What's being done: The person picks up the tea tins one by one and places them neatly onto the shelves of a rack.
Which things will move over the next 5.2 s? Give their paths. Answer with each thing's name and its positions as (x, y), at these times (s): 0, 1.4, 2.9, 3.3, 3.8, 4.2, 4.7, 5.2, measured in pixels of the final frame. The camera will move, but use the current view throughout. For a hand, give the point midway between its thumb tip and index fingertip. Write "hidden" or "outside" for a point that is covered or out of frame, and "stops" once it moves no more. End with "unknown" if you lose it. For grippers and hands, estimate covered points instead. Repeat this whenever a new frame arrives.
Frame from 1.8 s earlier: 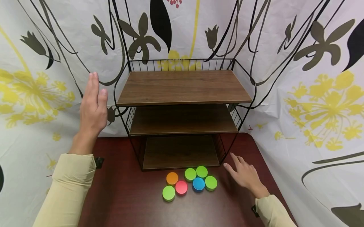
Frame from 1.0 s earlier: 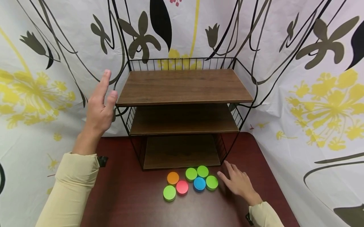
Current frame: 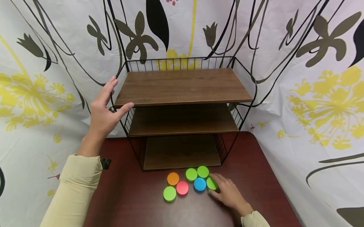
lime green round tea tin: (212, 183) (211, 185) (210, 184) (211, 182) (210, 179) (209, 173) (207, 168) (205, 162)
right hand: (212, 182) (211, 185) (211, 184) (212, 183) (211, 179) (210, 173) (208, 168) (207, 162)

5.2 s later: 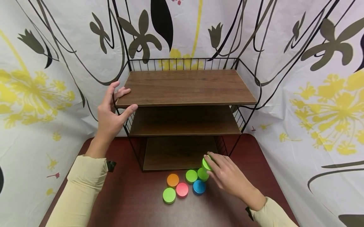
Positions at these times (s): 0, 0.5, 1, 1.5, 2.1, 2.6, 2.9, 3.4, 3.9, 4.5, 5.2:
lime green round tea tin: (207, 164) (207, 160) (210, 155) (210, 147) (211, 139) (216, 129) (226, 117) (235, 104) (241, 96) (244, 92) (245, 91)
right hand: (208, 164) (208, 160) (212, 155) (212, 147) (213, 138) (218, 127) (228, 115) (238, 101) (244, 92) (247, 88) (248, 87)

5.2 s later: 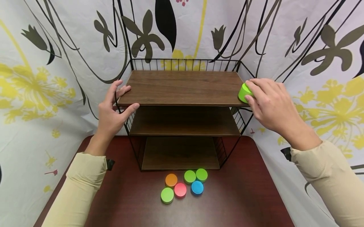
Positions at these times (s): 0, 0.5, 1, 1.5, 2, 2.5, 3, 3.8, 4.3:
right hand: (250, 89) (250, 89) (250, 89) (251, 92) (244, 107) (228, 128) (215, 145) (202, 169) (200, 180)

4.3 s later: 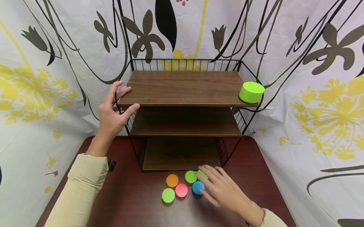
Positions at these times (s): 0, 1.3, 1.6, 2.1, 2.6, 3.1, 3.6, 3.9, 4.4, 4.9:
right hand: (200, 181) (198, 194) (199, 195) (201, 196) (201, 195) (201, 192) (199, 190) stops

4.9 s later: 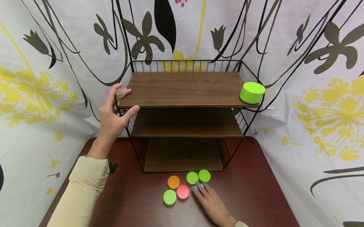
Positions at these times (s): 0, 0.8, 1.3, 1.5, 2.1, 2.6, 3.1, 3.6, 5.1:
blue round tea tin: (198, 189) (198, 190) (197, 187) (197, 187) (197, 189) (198, 184) (200, 181) (203, 175) (211, 149)
right hand: (199, 192) (200, 193) (199, 190) (198, 191) (197, 192) (199, 187) (202, 184) (202, 178) (207, 153)

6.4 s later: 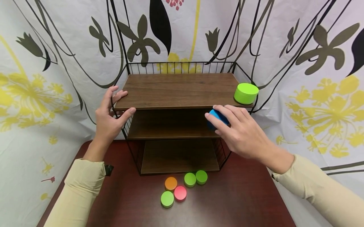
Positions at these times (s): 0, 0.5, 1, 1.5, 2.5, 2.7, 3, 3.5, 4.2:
blue round tea tin: (217, 119) (224, 103) (226, 96) stops
right hand: (214, 122) (220, 105) (224, 96) (224, 93) (224, 91) (226, 92) (227, 98) (223, 112) (215, 132)

